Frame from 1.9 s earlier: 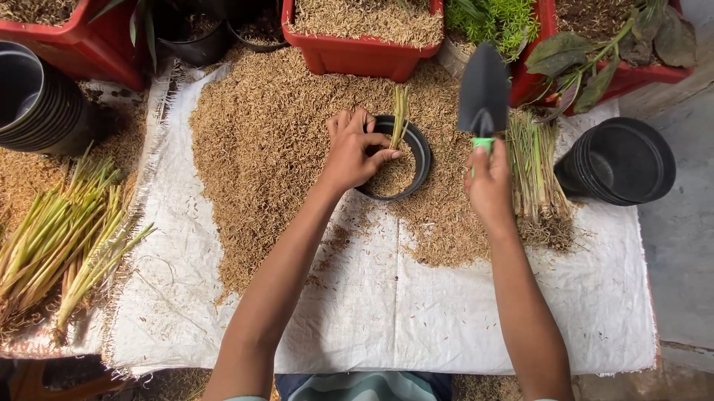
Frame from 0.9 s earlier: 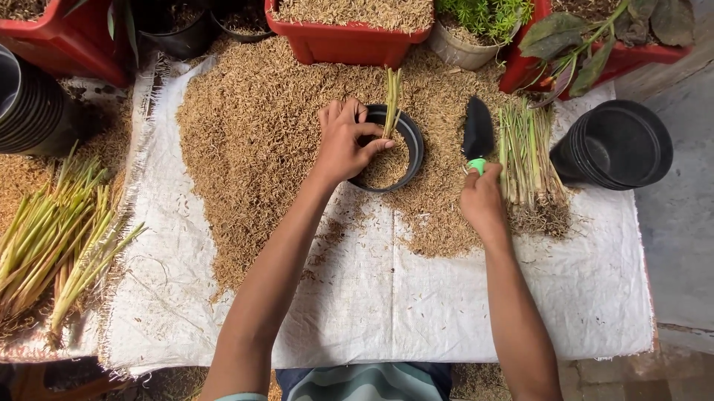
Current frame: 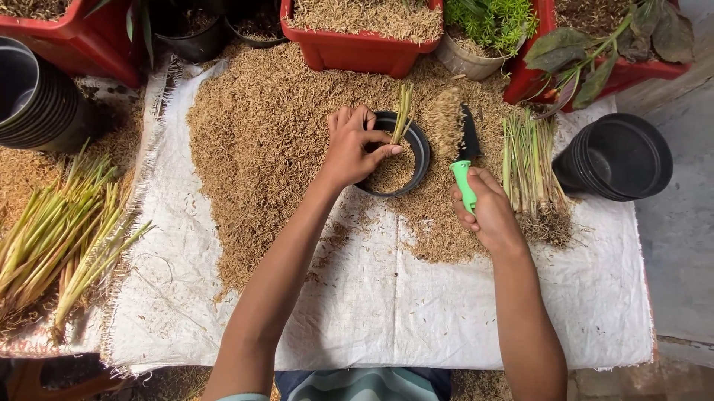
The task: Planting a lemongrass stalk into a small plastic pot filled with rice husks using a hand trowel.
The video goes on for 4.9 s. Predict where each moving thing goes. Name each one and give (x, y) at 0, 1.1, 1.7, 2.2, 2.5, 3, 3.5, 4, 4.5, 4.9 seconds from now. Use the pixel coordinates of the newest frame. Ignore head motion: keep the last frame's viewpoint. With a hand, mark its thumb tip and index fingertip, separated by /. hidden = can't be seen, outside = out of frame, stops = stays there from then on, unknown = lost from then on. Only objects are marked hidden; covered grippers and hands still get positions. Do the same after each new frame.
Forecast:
black hand trowel with green handle: (461, 148) (461, 143) (470, 141) (484, 149) (476, 153) (462, 147) (460, 125) (479, 124) (467, 129) (449, 108)
left hand: (399, 150)/(389, 144) (398, 144)/(386, 138) (401, 146)/(387, 139) (334, 118)/(370, 94) (324, 116)/(359, 91) (306, 144)/(335, 109) (323, 156)/(338, 129) (357, 156)/(342, 130) (398, 194)/(335, 132) (407, 195)/(338, 131)
right hand: (473, 172)/(459, 171) (472, 182)/(476, 171) (483, 180)/(488, 161) (472, 180)/(478, 181) (475, 174)/(464, 173) (473, 175)/(461, 176) (458, 167)/(441, 161) (441, 135)/(435, 129) (447, 128)/(438, 123) (430, 116)/(422, 124)

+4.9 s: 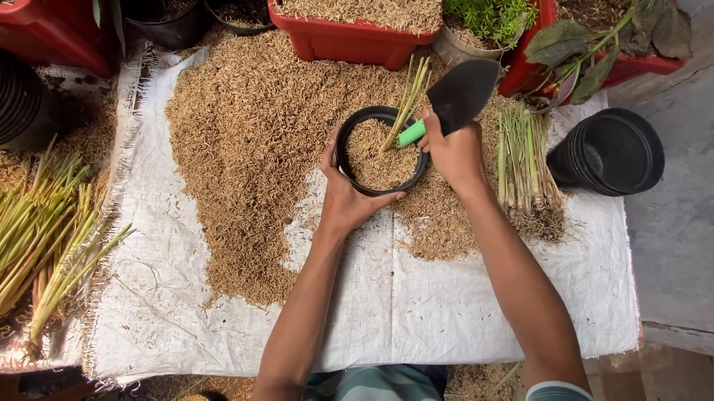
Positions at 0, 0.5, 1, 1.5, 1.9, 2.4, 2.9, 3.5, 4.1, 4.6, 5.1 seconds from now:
black hand trowel with green handle: (448, 106) (433, 70) (409, 87) (432, 93) (450, 116) (451, 154) (391, 166) (413, 156) (431, 169) (445, 167) (432, 171)
left hand: (405, 197)/(333, 131) (406, 201)/(334, 134) (409, 199)/(336, 124) (404, 197)/(338, 128) (403, 196)/(340, 132) (400, 200)/(337, 135) (402, 194)/(332, 132) (332, 164)/(325, 141) (333, 152)/(340, 128) (336, 153)/(339, 149) (336, 159)/(337, 161)
right hand: (429, 114)/(420, 123) (422, 78)/(415, 109) (400, 98)/(394, 97) (423, 107)/(421, 118) (436, 125)/(441, 146) (442, 167)/(446, 161) (378, 164)/(373, 157) (404, 156)/(397, 142) (417, 167)/(411, 159) (435, 166)/(433, 165) (419, 169)/(419, 172)

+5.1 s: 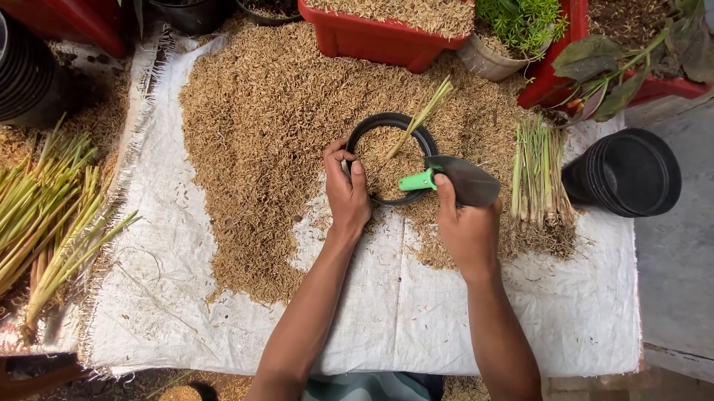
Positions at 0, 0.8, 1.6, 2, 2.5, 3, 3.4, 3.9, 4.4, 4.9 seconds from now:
black hand trowel with green handle: (454, 179) (421, 175) (415, 179) (466, 169) (451, 174) (446, 181) (449, 178) (464, 130) (452, 151) (471, 85)
right hand: (442, 177)/(440, 179) (410, 167)/(401, 157) (403, 172)/(398, 170) (447, 163)/(445, 157) (438, 173)/(435, 169) (429, 177)/(422, 172) (432, 171)/(427, 164) (449, 140)/(453, 136) (435, 151)/(439, 144) (451, 100)/(449, 100)

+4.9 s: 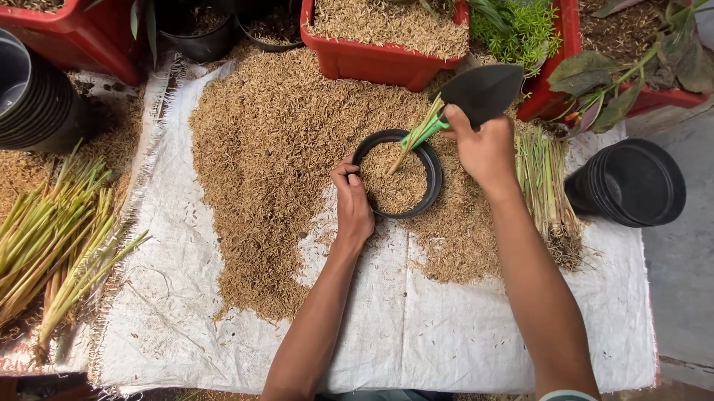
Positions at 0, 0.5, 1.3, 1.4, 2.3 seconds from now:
black hand trowel with green handle: (469, 102) (428, 96) (469, 178) (474, 194) (449, 171)
small black plastic pot: (396, 174) (397, 174) (397, 175) (396, 174) (380, 182)
single lemongrass stalk: (418, 134) (418, 134) (418, 134) (418, 134) (400, 145)
left hand: (350, 176)/(361, 172) (349, 176)/(359, 173) (377, 180)/(358, 173) (373, 182)/(358, 172) (352, 198)/(333, 180)
right hand: (450, 118)/(448, 117) (411, 113)/(425, 140) (487, 214)/(486, 201) (493, 227)/(491, 213) (467, 193)/(461, 186)

